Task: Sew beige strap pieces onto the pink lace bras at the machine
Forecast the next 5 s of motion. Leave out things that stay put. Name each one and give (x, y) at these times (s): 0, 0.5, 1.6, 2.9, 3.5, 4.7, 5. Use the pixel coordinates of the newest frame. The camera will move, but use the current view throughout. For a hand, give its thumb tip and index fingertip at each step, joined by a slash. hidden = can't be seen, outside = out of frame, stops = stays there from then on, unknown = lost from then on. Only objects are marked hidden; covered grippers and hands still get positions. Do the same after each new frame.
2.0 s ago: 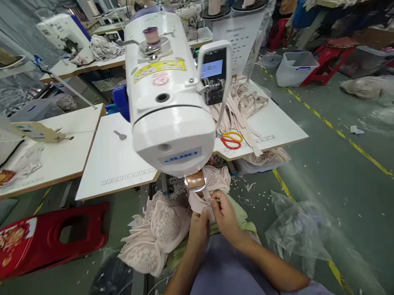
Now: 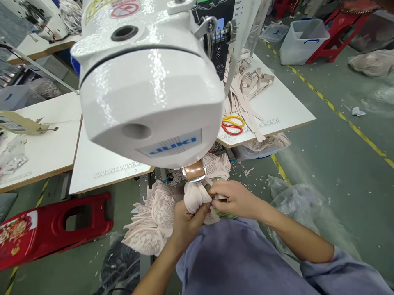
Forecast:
pink lace bra: (198, 197) (196, 196) (203, 198) (176, 182) (177, 181) (176, 187) (177, 186)
left hand: (208, 202)/(209, 210) (205, 199)/(205, 201) (211, 195)/(208, 199) (194, 194)/(196, 176) (195, 189)/(198, 171) (197, 188)/(198, 170) (199, 186)/(196, 165)
right hand: (214, 200)/(214, 203) (214, 198)/(212, 200) (214, 195)/(213, 198) (202, 171)/(208, 173) (202, 166)/(198, 169) (199, 153)/(195, 144) unknown

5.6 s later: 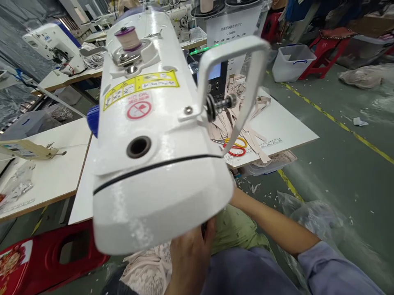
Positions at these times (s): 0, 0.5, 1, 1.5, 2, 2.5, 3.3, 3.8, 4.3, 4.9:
pink lace bra: (185, 218) (188, 218) (188, 214) (215, 217) (211, 221) (212, 209) (195, 224) (198, 226) (194, 227) (192, 228)
red and yellow scissors: (234, 147) (234, 147) (234, 147) (234, 147) (234, 147) (234, 147) (251, 214) (229, 243) (235, 247) (224, 248)
left hand: (209, 217)/(200, 194) (207, 217)/(198, 196) (210, 220)/(186, 200) (233, 256)/(236, 237) (207, 219)/(209, 235) (209, 218)/(209, 233) (195, 219)/(200, 226) (202, 221)/(203, 234) (198, 221)/(199, 233) (198, 221)/(199, 233)

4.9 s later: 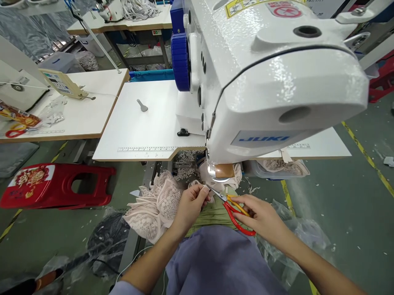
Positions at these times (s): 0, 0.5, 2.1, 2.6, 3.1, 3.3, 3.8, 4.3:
pink lace bra: (204, 191) (208, 189) (202, 180) (202, 180) (201, 179) (201, 179) (203, 177) (207, 175)
red and yellow scissors: (235, 211) hidden hidden hidden hidden hidden hidden (266, 133)
left hand: (211, 186)/(208, 198) (210, 184)/(208, 194) (222, 192)/(221, 169) (220, 190)/(221, 166) (217, 190)/(218, 167) (216, 190)/(218, 170) (221, 189)/(221, 170) (222, 191)/(214, 166)
right hand: (235, 210)/(227, 200) (260, 160)/(258, 152) unknown

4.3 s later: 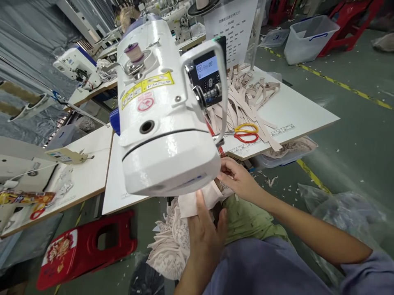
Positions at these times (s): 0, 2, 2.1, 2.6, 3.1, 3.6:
pink lace bra: hidden (211, 253) (239, 254) (259, 220) (246, 217) (233, 201)
beige strap piece: hidden hidden hidden (239, 106) (246, 167) (226, 182)
left hand: (220, 209)/(200, 189) (199, 247)/(204, 253) (215, 225)/(216, 226) (247, 202)/(246, 213) (236, 212)/(237, 202) (212, 198)/(214, 187)

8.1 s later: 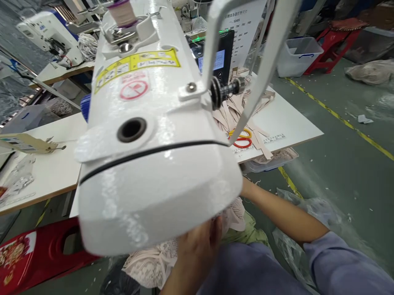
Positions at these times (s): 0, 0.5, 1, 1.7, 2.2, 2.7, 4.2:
pink lace bra: (233, 216) (214, 221) (213, 217) (219, 227) (235, 225) (224, 209) (226, 237)
beige strap piece: hidden hidden hidden (198, 192) (254, 179) (263, 196) (209, 225)
left hand: (214, 216)/(212, 199) (183, 201)/(184, 202) (189, 197)/(190, 205) (205, 205)/(204, 208) (211, 232)/(205, 237) (181, 204)/(179, 202) (205, 234)/(211, 237)

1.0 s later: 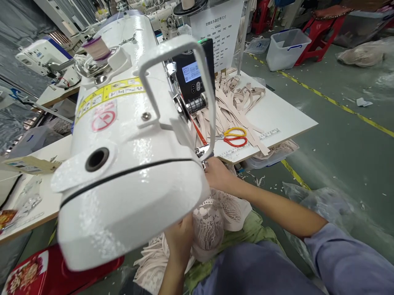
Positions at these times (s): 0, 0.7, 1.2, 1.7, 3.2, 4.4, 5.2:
pink lace bra: (214, 220) (221, 230) (238, 225) (226, 210) (229, 238) (224, 240) (223, 241)
beige strap piece: hidden (197, 196) (253, 177) (264, 193) (211, 228) (212, 219) (216, 220)
left hand: (189, 201)/(191, 210) (205, 209)/(205, 212) (216, 234)/(211, 241) (184, 209)/(182, 207) (207, 238)/(214, 240) (207, 232)/(212, 229) (208, 226)/(210, 229)
right hand: (194, 172)/(190, 171) (197, 171)/(198, 173) (255, 153)/(253, 150) (277, 147)/(277, 152) (218, 250)/(219, 252) (214, 210)/(213, 216) (215, 228)/(214, 237)

